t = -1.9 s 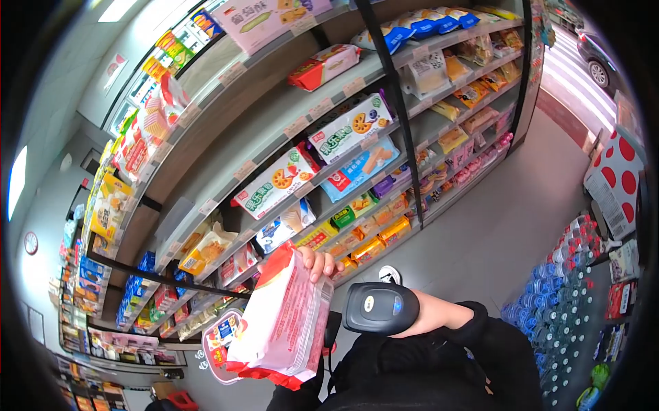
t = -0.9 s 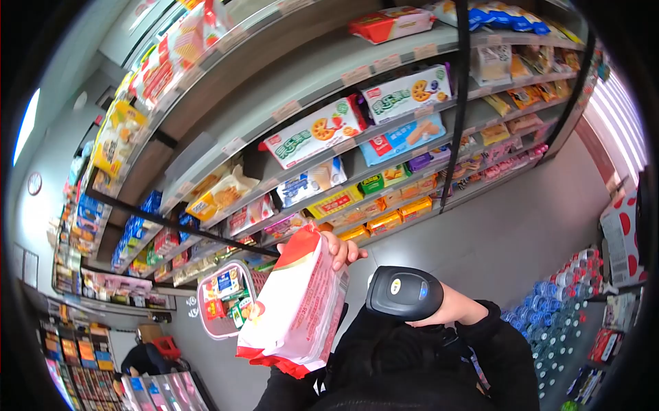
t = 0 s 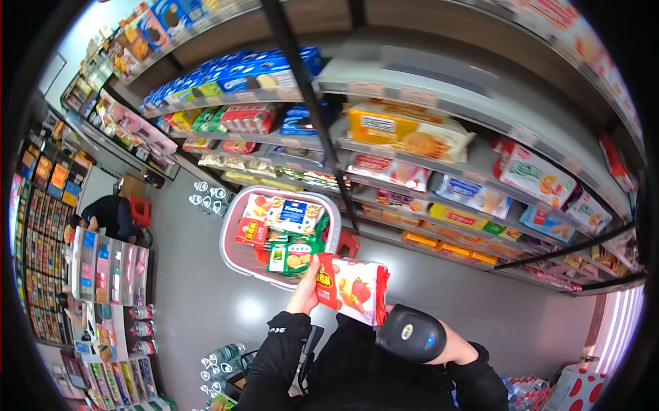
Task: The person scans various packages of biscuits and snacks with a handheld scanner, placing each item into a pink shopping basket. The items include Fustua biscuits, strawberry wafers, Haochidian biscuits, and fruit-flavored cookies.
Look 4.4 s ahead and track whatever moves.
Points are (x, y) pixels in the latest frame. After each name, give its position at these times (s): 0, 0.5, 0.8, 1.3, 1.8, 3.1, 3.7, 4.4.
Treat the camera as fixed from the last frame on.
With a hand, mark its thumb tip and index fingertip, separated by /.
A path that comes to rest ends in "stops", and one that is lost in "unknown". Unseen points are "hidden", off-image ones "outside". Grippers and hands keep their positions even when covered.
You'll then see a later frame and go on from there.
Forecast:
black handheld barcode scanner: (411, 334) (319, 264) (363, 270) (418, 303) (534, 352) hidden (637, 180) hidden
red and white strawberry pastry pack: (350, 289) (275, 253) (288, 252) stops
left hand: (314, 256)/(330, 258) (258, 237)/(265, 240) (270, 238)/(272, 242) (285, 254)/(283, 249) (452, 317)/(452, 298) (627, 164)/(620, 157) (621, 154)/(611, 138) (625, 147)/(618, 136)
right hand: (411, 358)/(400, 314) (317, 287)/(318, 262) (352, 295)/(359, 272) (409, 330)/(413, 298) (521, 370)/(530, 347) (639, 221)/(640, 213) (634, 190)/(634, 180) (636, 212)/(637, 200)

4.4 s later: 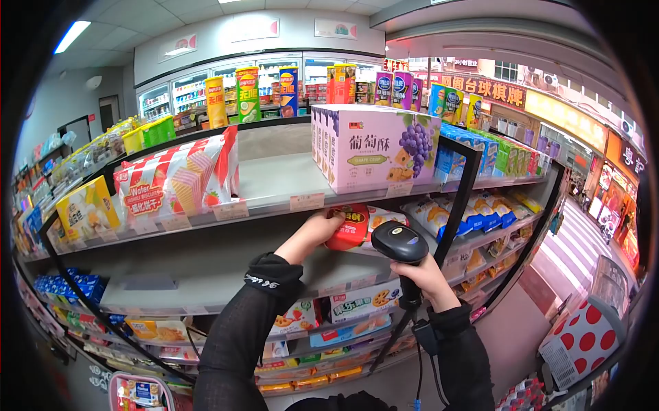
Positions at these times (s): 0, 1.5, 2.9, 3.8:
black handheld barcode scanner: (399, 244) outside (113, 399) (122, 396)
red and white strawberry pastry pack: (362, 228) outside (91, 395) outside
left hand: (345, 215)/(342, 208) outside (96, 377)/(99, 376) (110, 400)/(123, 404)
right hand: (393, 267)/(395, 249) outside outside/(113, 398) (122, 407)/(122, 399)

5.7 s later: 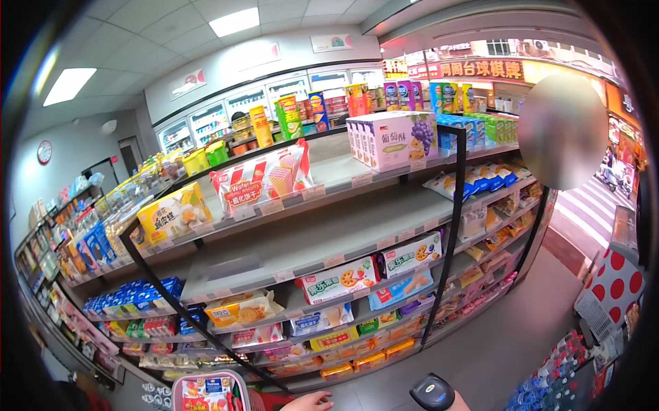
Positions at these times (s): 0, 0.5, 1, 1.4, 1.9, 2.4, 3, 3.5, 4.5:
black handheld barcode scanner: (432, 393) (421, 389) (313, 344) (264, 311) (261, 312) (261, 315) (273, 325) (321, 325) (371, 407)
yellow and cream Haochidian digestive biscuit pack: (243, 310) (243, 310) (243, 310) (241, 317) (240, 319) (240, 315) (241, 337) (287, 359) outside
left hand: (331, 405)/(329, 395) (326, 392)/(324, 384) (224, 340)/(217, 334) (217, 319)/(205, 313) (219, 315)/(215, 310) (217, 319)/(209, 309) (210, 333)/(208, 328) (237, 339)/(254, 338) (285, 360)/(313, 355)
right hand: outside/(430, 390) (414, 407)/(418, 388) (313, 357)/(310, 341) (264, 323)/(260, 310) (260, 322)/(257, 309) (258, 326)/(256, 310) (271, 338)/(267, 319) (306, 334)/(300, 321) outside/(366, 405)

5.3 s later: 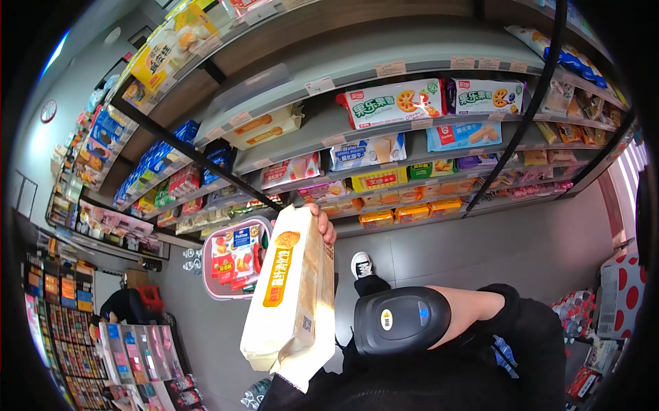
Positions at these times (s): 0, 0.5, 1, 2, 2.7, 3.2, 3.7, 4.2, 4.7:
black handheld barcode scanner: (402, 321) (382, 335) (343, 340) (175, 320) (181, 317) (180, 301) (201, 259) (214, 244) (206, 224)
yellow and cream Haochidian digestive biscuit pack: (291, 293) (280, 313) (253, 327) (169, 315) (175, 318) (178, 312) (199, 300) (217, 279) (199, 268)
left hand: (289, 225)/(314, 211) (266, 254)/(285, 234) (211, 262)/(232, 240) (149, 282)/(159, 268) (155, 286)/(164, 274) (157, 283)/(167, 269) (178, 283)/(189, 274) (198, 290)/(207, 288) (188, 293)/(193, 290)
right hand: (422, 351)/(397, 319) (403, 363)/(378, 337) (367, 369)/(336, 338) (178, 333)/(177, 323) (183, 329)/(184, 321) (181, 310)/(181, 302) (201, 271)/(199, 261) (212, 254)/(213, 244) (206, 235)/(207, 231)

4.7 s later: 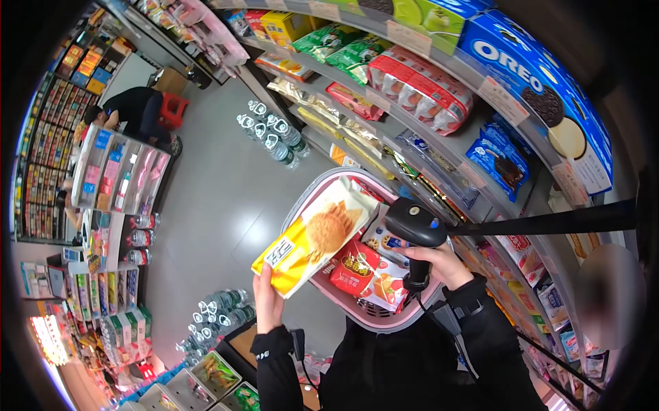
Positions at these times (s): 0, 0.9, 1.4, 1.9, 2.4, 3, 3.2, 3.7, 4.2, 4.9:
black handheld barcode scanner: (416, 224) (451, 289) (442, 397) outside (525, 405) (542, 403) (554, 392) (593, 314) (592, 307) (589, 347)
yellow and cream Haochidian digestive biscuit pack: (314, 236) (339, 225) (347, 226) stops
yellow and cream Haochidian digestive biscuit pack: (589, 243) (589, 243) (589, 243) (589, 243) (589, 243) (589, 243) hidden hidden hidden (591, 298)
left hand: (266, 264)/(272, 255) (302, 264)/(294, 255) (304, 321)/(306, 310) (413, 344)/(417, 336) (513, 363)/(516, 353) (524, 349)/(527, 337) (547, 316)/(548, 296) (579, 219)/(571, 195) (567, 201)/(560, 185) (579, 276)/(575, 236)
right hand: (409, 254)/(402, 231) (435, 318)/(435, 294) outside/(440, 390) outside outside/(522, 403) outside/(542, 399) (543, 404)/(554, 388) (591, 320)/(599, 303) (594, 306)/(594, 286) (581, 361)/(594, 341)

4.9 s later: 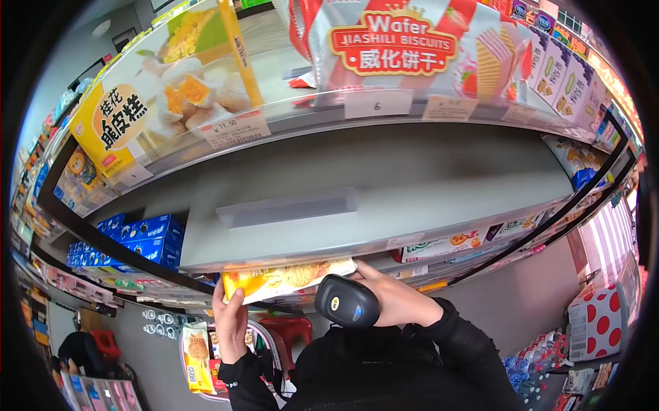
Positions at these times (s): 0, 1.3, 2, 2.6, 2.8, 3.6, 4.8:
black handheld barcode scanner: (347, 302) (455, 380) (438, 410) (432, 409) (429, 406) outside outside
yellow and cream Haochidian digestive biscuit pack: (288, 279) (303, 393) (331, 399) (319, 399) (317, 398) outside outside
left hand: (241, 291)/(229, 271) (334, 343)/(353, 328) (340, 342)/(355, 325) (328, 344)/(339, 328) (327, 344)/(335, 329) (285, 363)/(293, 353) (166, 387)/(168, 378)
right hand: (357, 318)/(345, 292) (464, 398)/(443, 373) outside/(439, 410) outside/(430, 410) outside/(428, 409) outside outside

